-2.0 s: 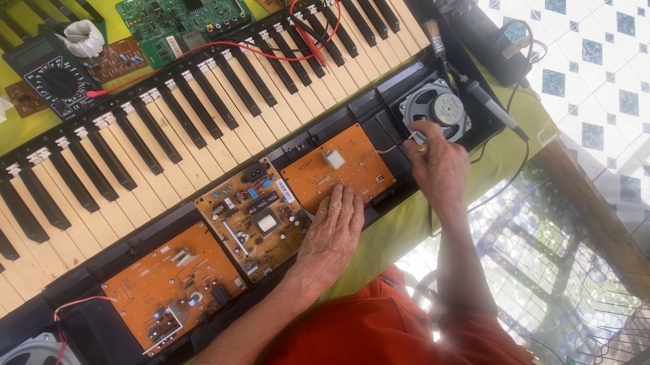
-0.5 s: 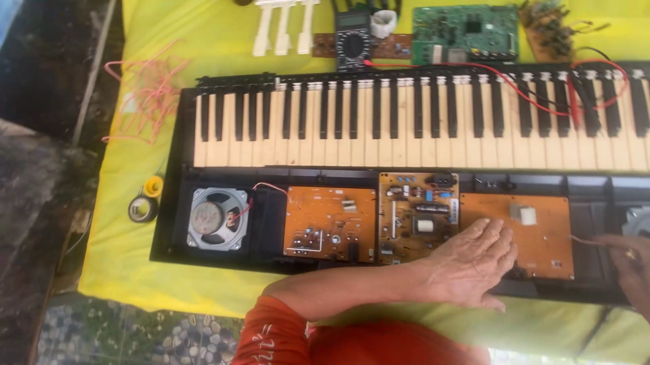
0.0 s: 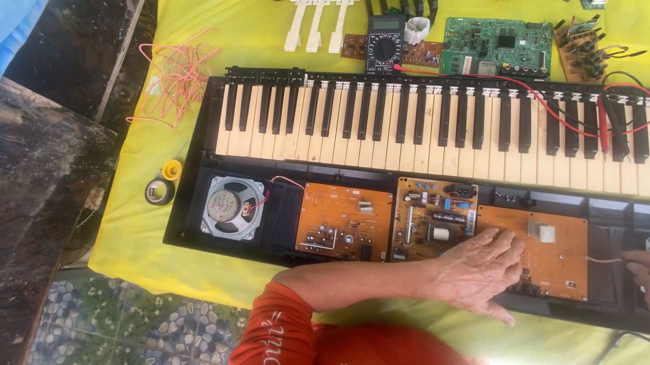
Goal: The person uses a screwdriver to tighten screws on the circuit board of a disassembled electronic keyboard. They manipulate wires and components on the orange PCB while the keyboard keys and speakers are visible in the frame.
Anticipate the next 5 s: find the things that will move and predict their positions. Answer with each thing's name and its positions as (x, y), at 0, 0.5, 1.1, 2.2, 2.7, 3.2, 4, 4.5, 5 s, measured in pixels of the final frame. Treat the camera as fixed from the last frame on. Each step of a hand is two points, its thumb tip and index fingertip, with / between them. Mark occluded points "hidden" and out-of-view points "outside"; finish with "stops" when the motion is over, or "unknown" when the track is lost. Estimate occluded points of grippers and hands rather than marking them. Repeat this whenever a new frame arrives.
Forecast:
left hand: (509, 327)/(515, 256) (511, 330)/(514, 265) (515, 329)/(522, 265) (517, 330)/(522, 266) (516, 328)/(517, 270) (519, 325)/(531, 267) (596, 302)/(614, 273) (622, 274)/(621, 265) (621, 267)/(621, 264)

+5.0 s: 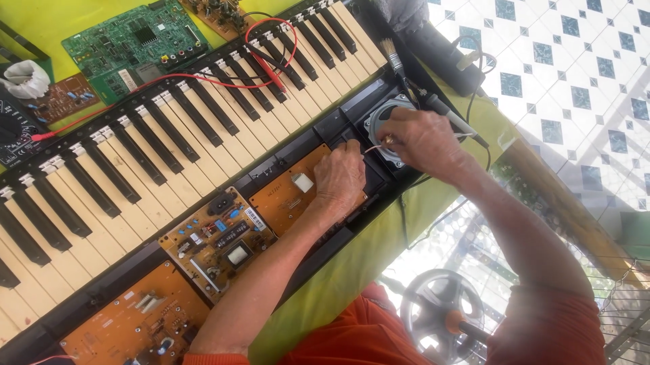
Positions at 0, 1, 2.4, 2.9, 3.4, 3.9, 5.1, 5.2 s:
clear-handled screwdriver with brass cap: (385, 142) (380, 146) (296, 138) (328, 124) (303, 135) (321, 153) (272, 175) (272, 176)
left hand: (358, 162)/(358, 159) (364, 160)/(360, 151) (317, 262)/(289, 218) (312, 259)/(285, 219) (307, 254)/(285, 218) (306, 253)/(285, 220) (244, 193)/(251, 184) (240, 186)/(245, 177)
right hand: (381, 142)/(381, 139) (373, 146)/(374, 141) (272, 152)/(277, 144) (306, 134)/(313, 125) (277, 154)/(281, 137) (295, 153)/(293, 147) (285, 174)/(280, 173) (285, 175)/(281, 172)

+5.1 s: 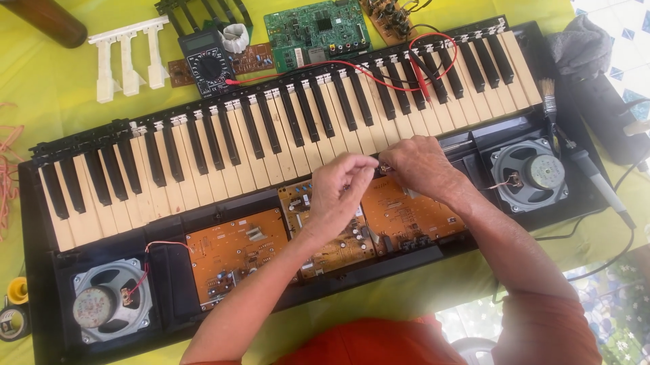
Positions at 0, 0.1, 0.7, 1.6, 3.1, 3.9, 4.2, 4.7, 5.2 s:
clear-handled screwdriver with brass cap: (385, 168) (384, 169) (410, 153) (452, 171) (458, 162) (566, 221) (534, 182) (549, 169) (525, 161)
left hand: (370, 171)/(378, 166) (370, 165)/(376, 159) (380, 165)/(385, 157) (400, 191)/(406, 185) (392, 238)/(388, 216) (433, 166)/(439, 165) (440, 159)/(447, 159) (436, 162)/(444, 161) (486, 142)/(486, 142)
right hand: (397, 172)/(394, 169) (396, 172)/(393, 168) (389, 162)/(392, 165) (441, 165)/(441, 167) (448, 155)/(448, 157) (544, 197)/(534, 192) (513, 175)/(504, 172) (517, 157)/(507, 155) (479, 152)/(484, 149)

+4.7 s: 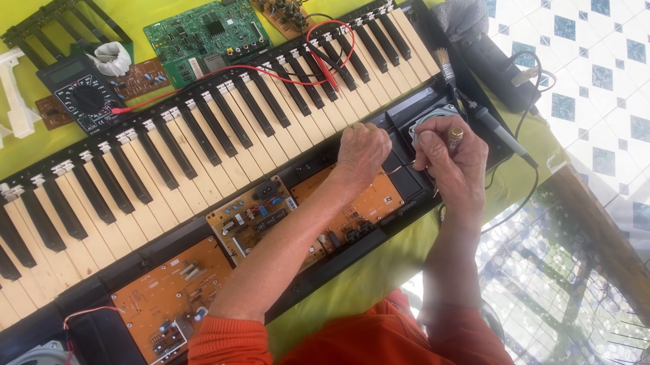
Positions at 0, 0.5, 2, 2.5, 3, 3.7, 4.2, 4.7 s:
clear-handled screwdriver with brass cap: (453, 138) (432, 135) (385, 129) (386, 128) (388, 127) (389, 125) (416, 147) (410, 153)
left hand: (364, 147)/(370, 145) (397, 123)/(397, 122) (345, 157)/(351, 159) (354, 160)/(361, 162) (351, 162)/(359, 160) (355, 165)/(359, 161) (362, 165)/(364, 150) (365, 165)/(362, 159)
right hand: (424, 132)/(416, 132) (390, 134)/(394, 131) (367, 145)/(368, 140) (370, 146)/(373, 140) (368, 148)/(372, 142) (375, 141)/(377, 137) (400, 152)/(398, 139) (397, 157)/(395, 147)

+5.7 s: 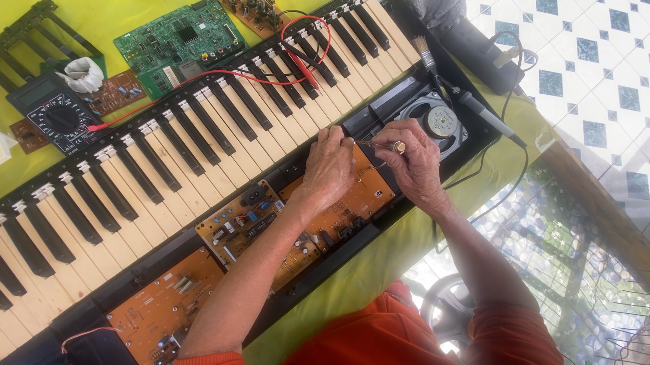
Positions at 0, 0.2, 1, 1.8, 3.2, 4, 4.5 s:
clear-handled screwdriver with brass cap: (391, 146) (394, 145) (390, 134) (318, 130) (350, 98) (310, 91) (306, 103)
left hand: (352, 160)/(349, 156) (353, 157)/(350, 157) (358, 145)/(360, 142) (317, 165)/(323, 164) (342, 143)/(352, 147) (310, 137)/(326, 146) (306, 150)/(322, 156)
right hand: (376, 149)/(375, 139) (379, 148)/(379, 139) (382, 150)/(388, 129) (362, 139)/(367, 141) (355, 151)/(360, 156) (353, 150)/(349, 149) (346, 159)/(348, 157)

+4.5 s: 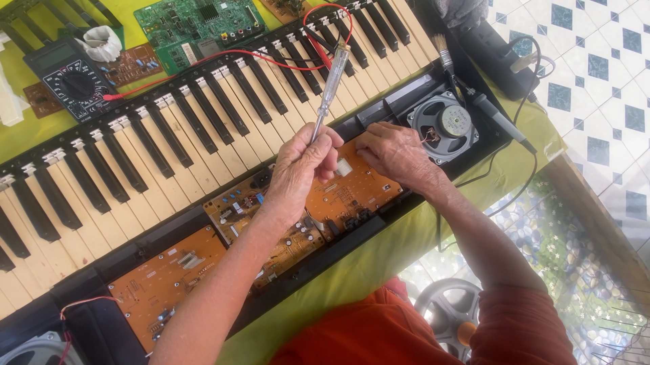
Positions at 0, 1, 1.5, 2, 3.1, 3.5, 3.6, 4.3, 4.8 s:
clear-handled screwdriver with brass cap: (331, 89) (298, 166) (265, 202) (265, 203) (250, 198) (245, 198) stops
left hand: (327, 136)/(341, 144) (299, 181)/(307, 188) (274, 219)/(284, 220) (275, 219)/(284, 220) (263, 210)/(273, 212) (260, 210)/(270, 212) stops
right hand: (361, 151)/(362, 149) (373, 133)/(373, 131) (367, 134)/(367, 131) (366, 133)/(364, 132) (366, 137)/(370, 136) (361, 136)/(373, 135) (361, 136)/(375, 135) (369, 134)/(374, 138) (366, 131)/(374, 138)

